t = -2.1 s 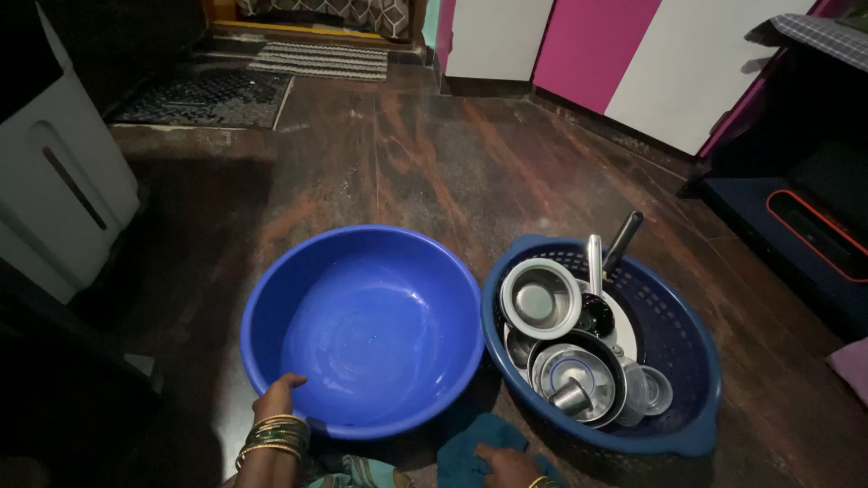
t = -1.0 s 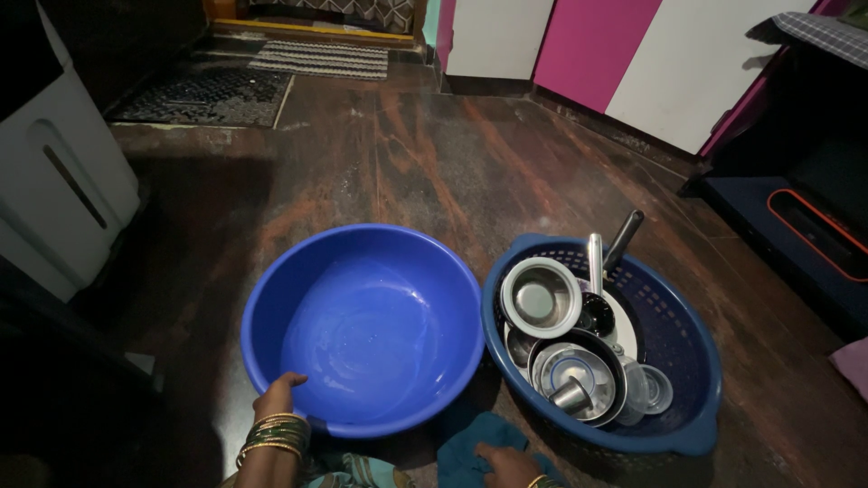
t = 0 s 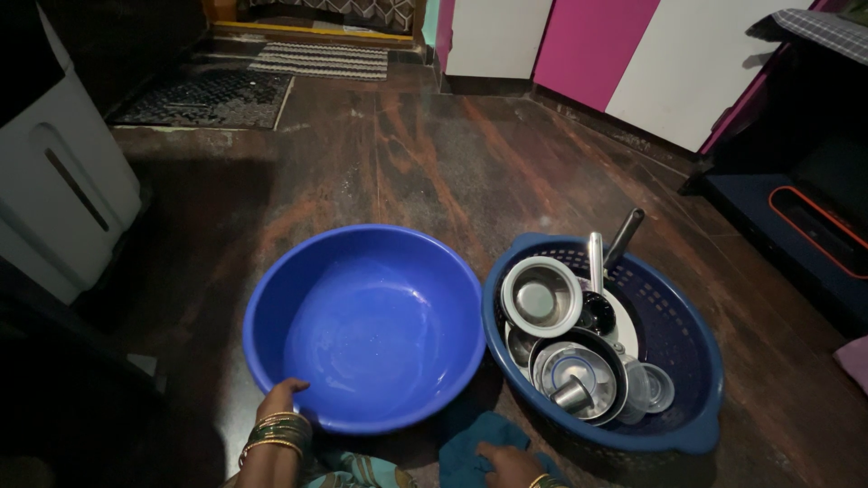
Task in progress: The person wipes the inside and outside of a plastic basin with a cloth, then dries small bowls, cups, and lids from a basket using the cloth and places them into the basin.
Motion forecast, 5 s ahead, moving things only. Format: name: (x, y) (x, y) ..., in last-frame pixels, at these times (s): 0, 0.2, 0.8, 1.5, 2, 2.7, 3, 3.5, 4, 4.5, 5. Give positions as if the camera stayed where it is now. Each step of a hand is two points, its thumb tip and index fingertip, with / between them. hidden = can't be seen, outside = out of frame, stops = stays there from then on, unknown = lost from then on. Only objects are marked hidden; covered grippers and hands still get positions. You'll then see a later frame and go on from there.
blue plastic basin: (364, 328) (366, 323) (345, 315) (445, 322) (492, 318) (479, 332) (492, 327) (480, 331) stops
teal cloth: (479, 446) (479, 446) (478, 443) (428, 365) (428, 328) (490, 390) (405, 306) (526, 388) (488, 257) (468, 389) (414, 354)
left hand: (305, 380)/(296, 395) (307, 380)/(301, 390) (291, 379)/(289, 381) (326, 397)/(334, 397) (357, 425)/(360, 413) (345, 432)/(349, 417) (353, 433)/(359, 416) (346, 431)/(349, 410) (345, 436)/(345, 415) (348, 428)/(346, 406) (350, 431)/(352, 410)
right hand: (491, 481)/(481, 458) (480, 483)/(482, 453) (506, 469)/(505, 441) (451, 461)/(429, 373) (415, 402)/(394, 362) (491, 462)/(480, 419) (407, 347)/(397, 335) (515, 444)/(524, 431) (486, 296)/(487, 282) (514, 355)/(500, 353) (430, 419)/(397, 389)

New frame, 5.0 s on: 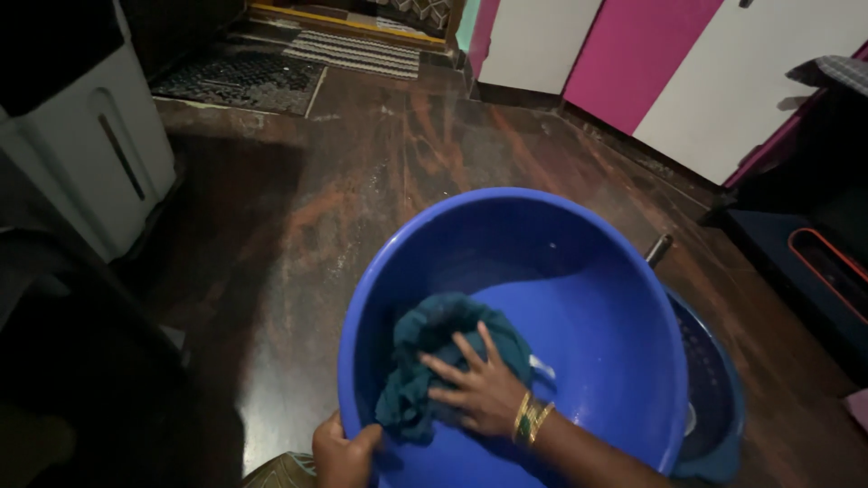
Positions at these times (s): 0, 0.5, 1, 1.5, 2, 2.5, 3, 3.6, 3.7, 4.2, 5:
blue plastic basin: (513, 346) (518, 344) (525, 335) (511, 353) (528, 359) (535, 376) (538, 385) (533, 387) (535, 386) (533, 391) (531, 382)
teal cloth: (445, 359) (572, 329) (463, 365) (510, 304) (523, 380) (508, 396) (561, 390) (559, 391) (574, 395) (564, 482) (490, 396)
left hand: (375, 428)/(377, 407) (379, 427)/(380, 410) (380, 422)/(381, 407) (366, 432)/(369, 416) (360, 435)/(339, 387) (373, 440)/(369, 395) (375, 442)/(375, 396) (370, 444)/(371, 398) (372, 441)/(373, 397) (369, 445)/(367, 399) (369, 441)/(366, 397)
right hand: (456, 426)/(427, 393) (541, 368)/(555, 334) (447, 425)/(443, 417) (509, 297)/(502, 279) (528, 398)/(535, 370) (453, 431)/(433, 391) (531, 360)/(534, 323) (545, 364)/(539, 329) (568, 382)/(564, 348) (546, 483)/(538, 459) (496, 330)/(493, 329)

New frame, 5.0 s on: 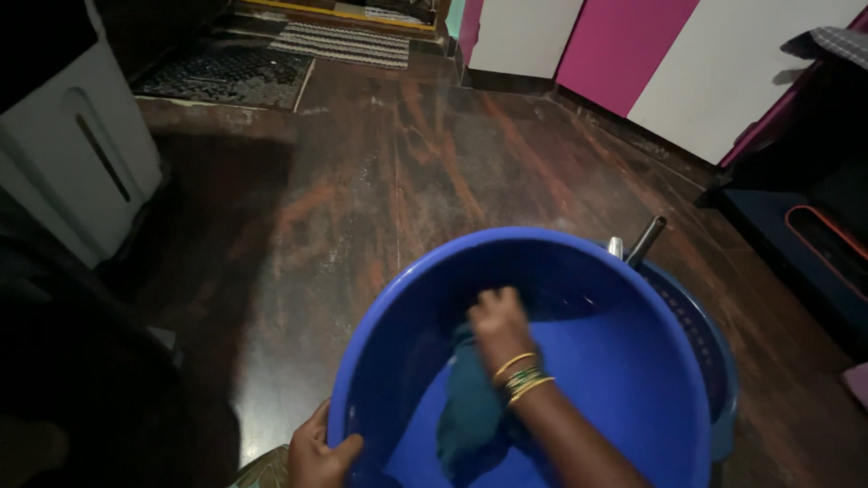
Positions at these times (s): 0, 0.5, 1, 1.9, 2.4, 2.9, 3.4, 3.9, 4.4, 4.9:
blue plastic basin: (519, 370) (524, 372) (533, 364) (526, 370) (527, 371) (528, 366) (529, 376) (528, 383) (509, 359) (495, 360)
teal cloth: (477, 386) (561, 432) (421, 346) (577, 346) (496, 387) (551, 370) (590, 405) (527, 485) (455, 455) (448, 455)
left hand: (355, 437)/(352, 393) (364, 434)/(358, 391) (363, 430)/(359, 379) (363, 434)/(360, 387) (365, 434)/(360, 390) (363, 429)/(356, 384) (364, 440)/(358, 393) (364, 440)/(358, 396) (350, 435)/(338, 391) (342, 439)/(327, 396)
right hand: (481, 319)/(479, 318) (556, 442)/(548, 415) (402, 370)/(375, 331) (626, 325)/(628, 280) (421, 437)/(401, 414) (483, 346)/(474, 323) (580, 410)/(582, 404) outside (504, 442)/(486, 427) (500, 415)/(501, 389)

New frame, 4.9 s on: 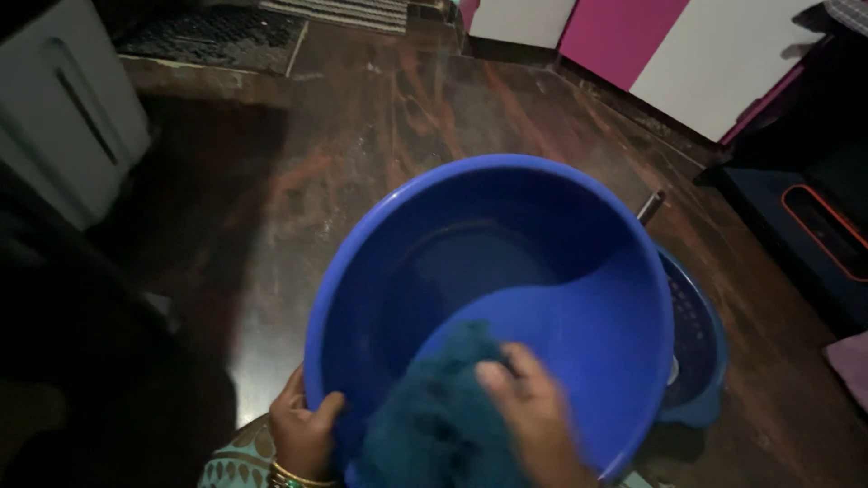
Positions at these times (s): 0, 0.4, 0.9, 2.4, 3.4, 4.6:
blue plastic basin: (488, 325) (481, 331) (485, 332) (506, 333) (531, 262) (476, 309)
teal cloth: (441, 413) (441, 433) (558, 452) (495, 480) (632, 390) (488, 428)
left hand: (336, 397)/(321, 356) (331, 393)/(319, 355) (330, 396)/(322, 350) (369, 466)/(338, 371) (372, 376)/(368, 311) (345, 423)/(326, 347)
right hand: (493, 377)/(494, 353) (381, 441)/(373, 391) (502, 465)/(464, 433) (408, 456)/(396, 408) (533, 382)/(503, 358) (493, 430)/(477, 402)

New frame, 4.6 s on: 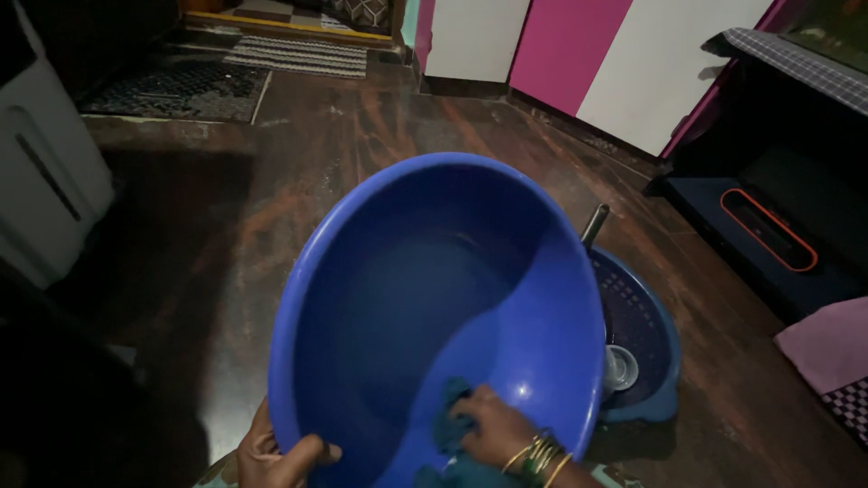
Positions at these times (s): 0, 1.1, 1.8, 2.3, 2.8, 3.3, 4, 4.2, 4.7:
blue plastic basin: (437, 325) (373, 337) (403, 276) (377, 323) (347, 307) (340, 320) (344, 312) (335, 318) (301, 295)
teal cloth: (464, 441) (502, 374) (383, 365) (490, 303) (358, 395) (443, 346) (343, 356) (383, 292) (456, 345)
left hand: (319, 448)/(298, 378) (232, 355)/(163, 291) (276, 341)/(277, 352) (256, 367)/(272, 377) (220, 370)/(260, 373) (219, 369)/(257, 368) (215, 372)/(254, 368) (201, 375)/(246, 373) (128, 406)/(184, 370)
right hand: (468, 442)/(452, 417) (524, 410)/(507, 384) (355, 418)/(342, 392) (496, 243)/(491, 206) (345, 438)/(325, 420) (456, 290)/(467, 264) (314, 390)/(296, 366) (387, 263)/(354, 231) (470, 288)/(472, 261)

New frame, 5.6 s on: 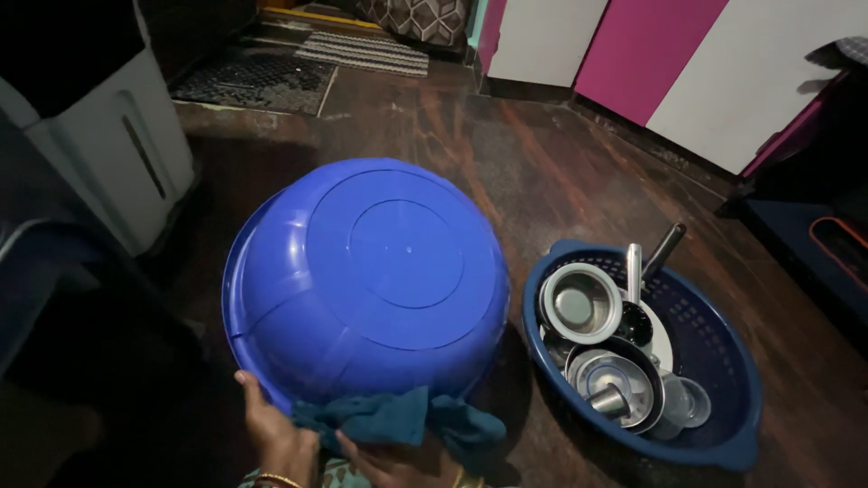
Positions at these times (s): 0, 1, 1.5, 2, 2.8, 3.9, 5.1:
blue plastic basin: (368, 287) (428, 311) (432, 322) (433, 326) (425, 329) (419, 322) (426, 303)
teal cloth: (400, 420) (447, 335) (462, 318) (470, 337) (489, 325) (480, 317) (539, 323)
left hand: (236, 374)/(276, 361) (349, 376)/(365, 380) (353, 374)/(364, 384) (357, 378)/(370, 384) (355, 377)/(368, 387) (341, 377)/(348, 365) (300, 372)/(318, 360)
right hand: (372, 457)/(353, 431) (461, 336)/(425, 299) (482, 322)/(448, 277) (483, 310)/(450, 266) (494, 265)/(459, 207) (500, 263)/(485, 226) (582, 244)/(579, 254)

